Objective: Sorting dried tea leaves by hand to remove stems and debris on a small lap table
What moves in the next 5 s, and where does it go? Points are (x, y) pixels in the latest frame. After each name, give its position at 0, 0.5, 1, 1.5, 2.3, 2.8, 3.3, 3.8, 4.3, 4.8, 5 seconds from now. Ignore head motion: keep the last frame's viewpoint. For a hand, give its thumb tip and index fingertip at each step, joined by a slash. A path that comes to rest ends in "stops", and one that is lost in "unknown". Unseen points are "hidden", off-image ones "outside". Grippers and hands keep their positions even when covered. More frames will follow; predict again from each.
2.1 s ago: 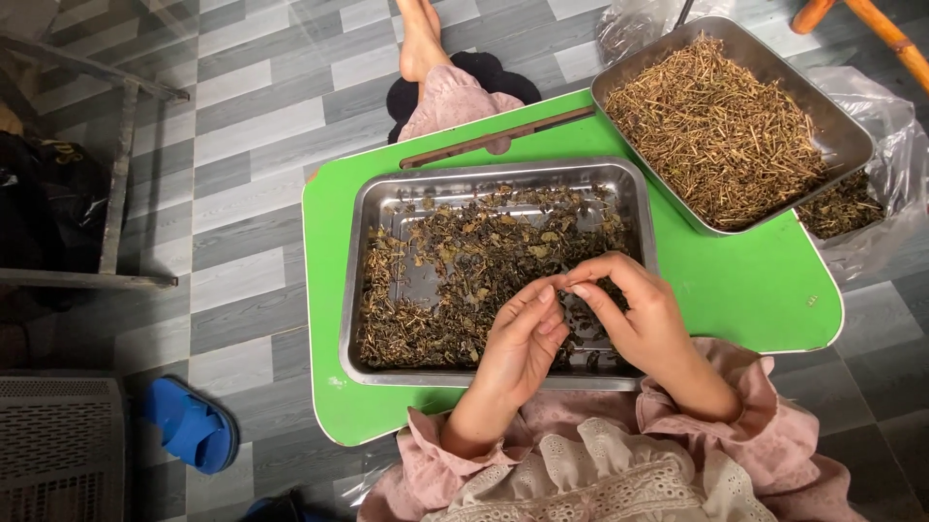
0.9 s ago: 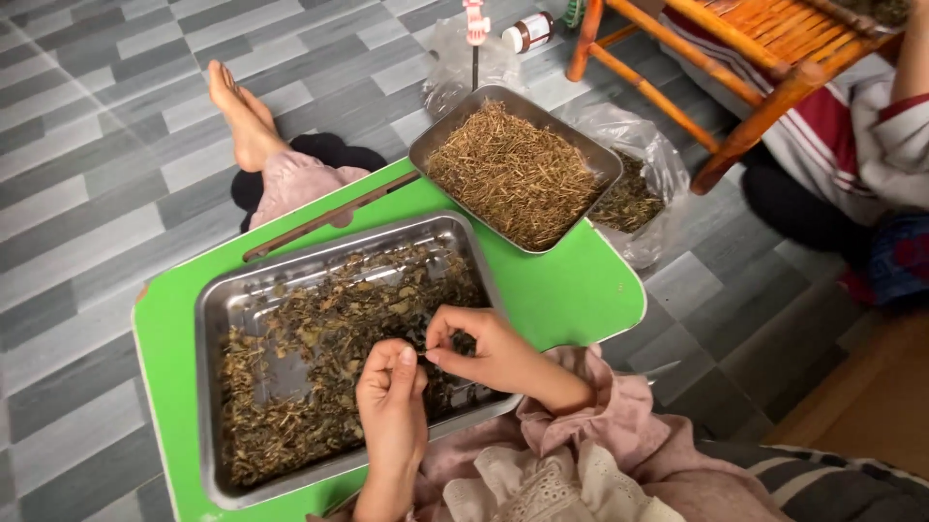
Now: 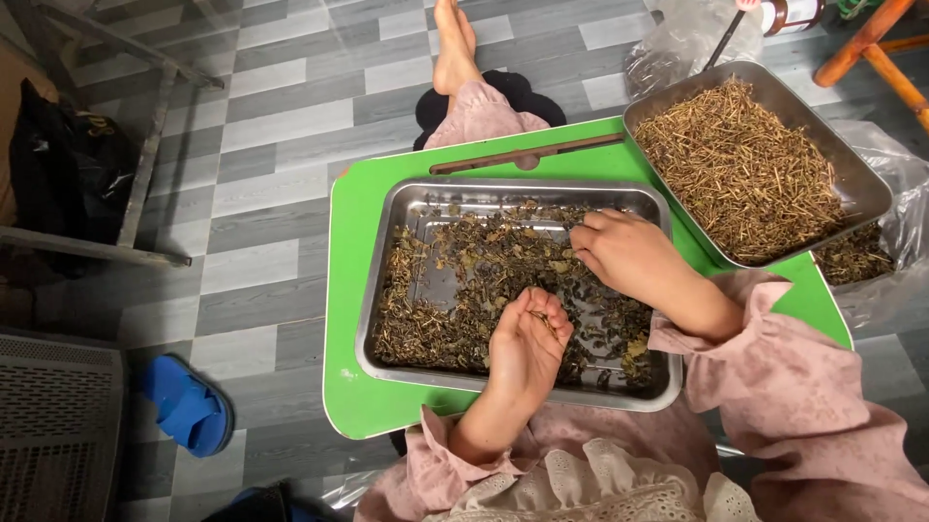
dried tea stem with dark leaves: hidden (585, 276) (588, 303) stops
left hand: (523, 291)/(533, 301) (544, 292)/(558, 292) (576, 307)/(590, 302) (572, 305)/(583, 298) (583, 312)/(598, 300) (580, 309)/(588, 303) (587, 312)/(592, 306) (585, 311)/(588, 309) (584, 307)/(593, 301) (584, 308)/(588, 314) (583, 308)/(586, 315)
right hand: (580, 252)/(585, 248) (601, 279)/(591, 275) (605, 305)/(594, 304) (611, 301)/(604, 300) (619, 303)/(611, 300) (605, 309)/(600, 309) stops

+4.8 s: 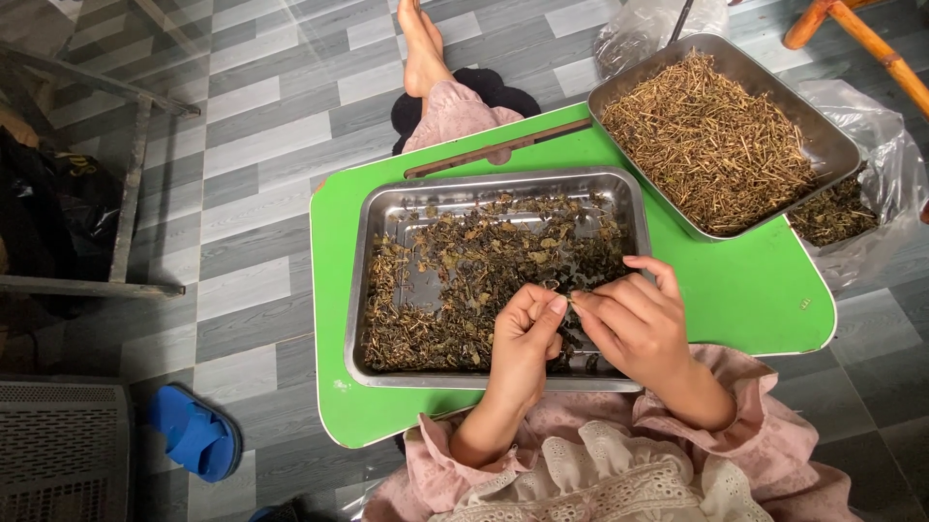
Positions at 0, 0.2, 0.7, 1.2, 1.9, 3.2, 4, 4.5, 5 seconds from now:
dried tea stem with dark leaves: (565, 297) (565, 298) (568, 291) (563, 296) (561, 302) (574, 303) (580, 303) (577, 300) (586, 303)
left hand: (560, 301)/(564, 306) (558, 301)/(562, 308) (555, 302)/(559, 298) (545, 299)/(557, 285) (544, 298)/(553, 286) (558, 305)/(574, 295) (569, 308)/(579, 293) (564, 306)/(574, 292) (578, 315)/(581, 303)
right hand: (582, 296)/(573, 299) (579, 298)/(572, 300) (585, 293)/(578, 292) (579, 297)/(573, 298) (576, 303)/(572, 304) (592, 303)/(586, 307) (598, 296)/(592, 298) (595, 296)/(591, 300) (603, 292)/(599, 297)

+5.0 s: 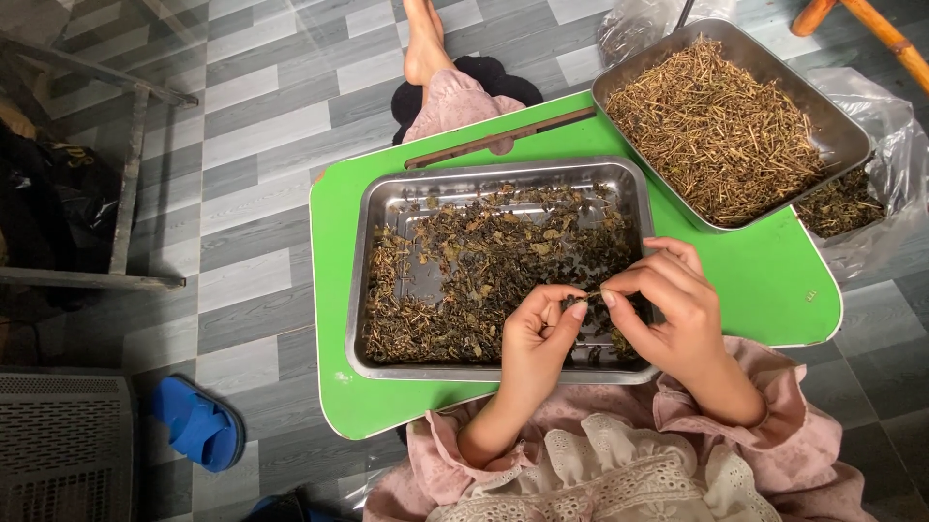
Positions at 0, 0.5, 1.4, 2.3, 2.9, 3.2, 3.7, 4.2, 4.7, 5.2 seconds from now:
right hand: (606, 285)/(603, 290) (608, 290)/(607, 296) (628, 276)/(625, 280) (596, 292)/(589, 290) (590, 295)/(592, 306) (590, 296)/(592, 307) (601, 313)/(609, 316) (604, 303)/(610, 306) (594, 297)/(592, 298) (595, 298)/(599, 303)

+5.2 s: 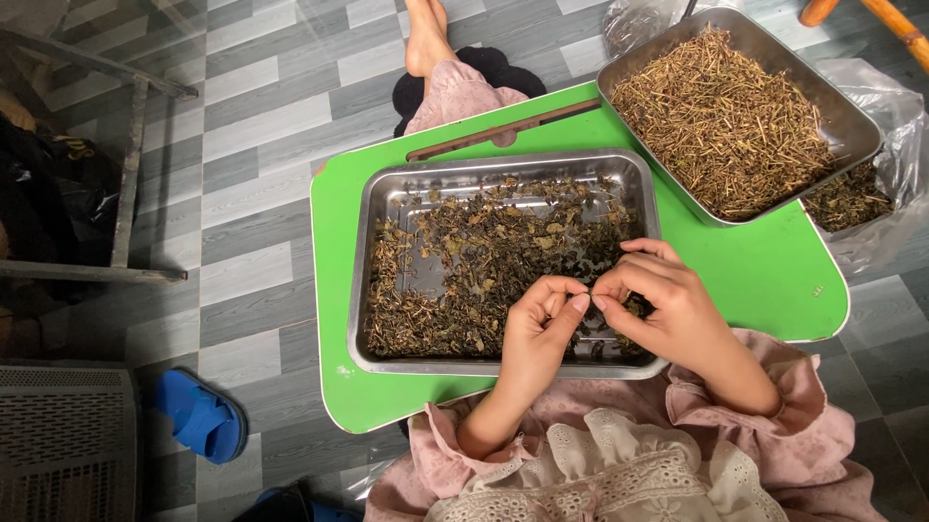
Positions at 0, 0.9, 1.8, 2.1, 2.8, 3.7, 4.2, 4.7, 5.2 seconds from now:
left hand: (582, 298)/(586, 292) (583, 302)/(588, 294) (570, 291)/(579, 283) (576, 295)/(588, 286) (526, 271)/(558, 271) (518, 275)/(534, 278) stops
right hand: (598, 294)/(602, 299) (599, 298)/(604, 305) (601, 297)/(606, 303) (604, 290)/(605, 295) (546, 299)/(543, 296) (626, 283)/(618, 270) (603, 285)/(605, 280) (597, 284)/(590, 282) (604, 283)/(597, 282)

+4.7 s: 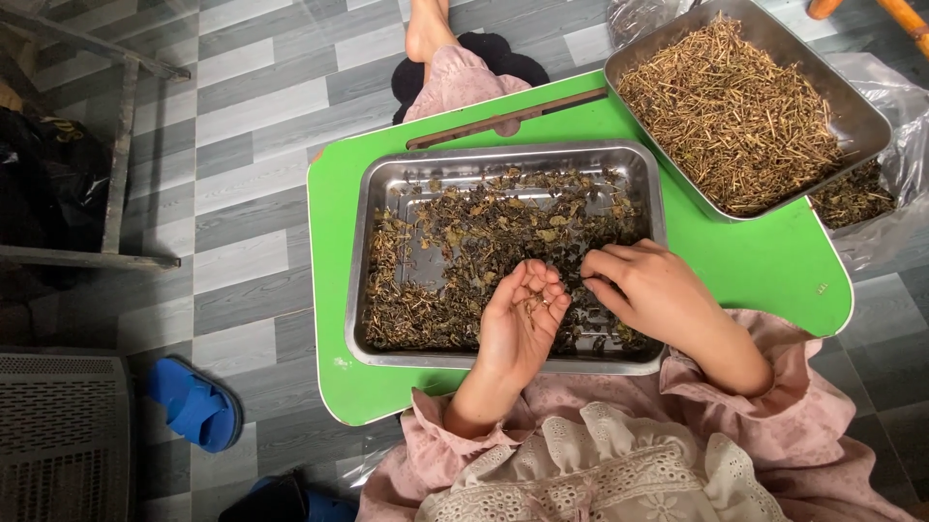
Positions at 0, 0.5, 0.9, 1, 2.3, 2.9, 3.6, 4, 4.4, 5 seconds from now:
small handful of tea stems: (533, 302) (534, 302) (535, 302) (534, 302) (502, 295) (510, 295) (513, 295) (511, 295) (523, 295) (521, 296)
left hand: (517, 264)/(537, 270) (519, 267)/(537, 272) (522, 268)/(540, 271) (522, 268)/(541, 270) (473, 274)/(500, 242) (483, 270)/(510, 243) (485, 270)/(513, 245) (484, 269)/(511, 244) (496, 267)/(526, 244) (495, 269)/(522, 251)
right hand: (597, 278)/(590, 276) (605, 277)/(598, 276) (601, 276)/(592, 278) (601, 276)/(594, 275) (578, 260)/(572, 259) (569, 255)/(569, 251) (572, 268)/(573, 260) (571, 254)/(579, 257) (552, 271)/(559, 271) (585, 265)/(593, 257)

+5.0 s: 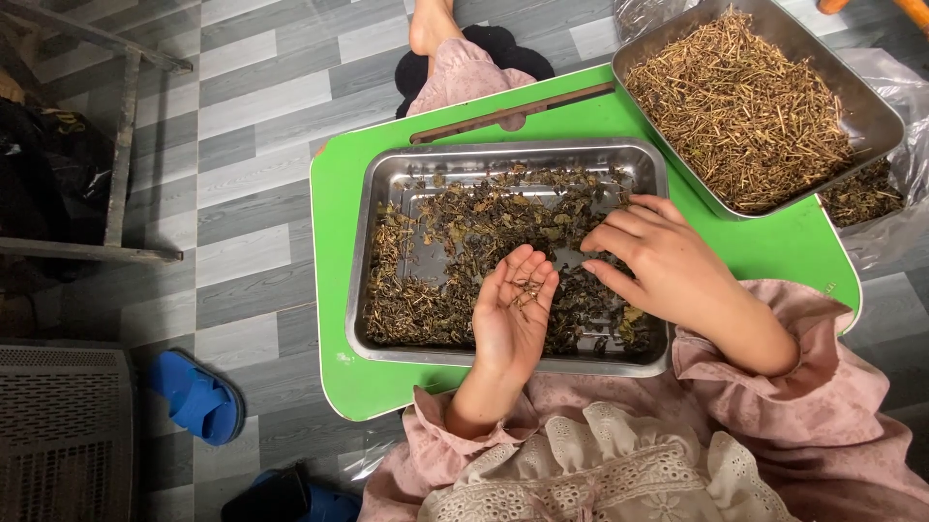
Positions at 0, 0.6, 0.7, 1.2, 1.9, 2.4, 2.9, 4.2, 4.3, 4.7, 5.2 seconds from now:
left hand: (498, 265)/(526, 248) (497, 265)/(524, 251) (497, 265)/(524, 252) (498, 263)/(523, 254) (491, 263)/(511, 264) (494, 263)/(514, 267) (494, 263)/(514, 269) (495, 263)/(514, 268) (495, 262)/(514, 267) (487, 263)/(505, 272) (489, 262)/(505, 274)
right hand: (590, 263)/(598, 254) (592, 269)/(598, 259) (593, 269)/(599, 259) (592, 270)/(598, 261) (591, 243)/(587, 231) (583, 247)/(578, 234) (584, 247)/(580, 237) (583, 247)/(579, 234) (585, 247)/(578, 234) (595, 223)/(591, 211) (583, 224)/(574, 215)

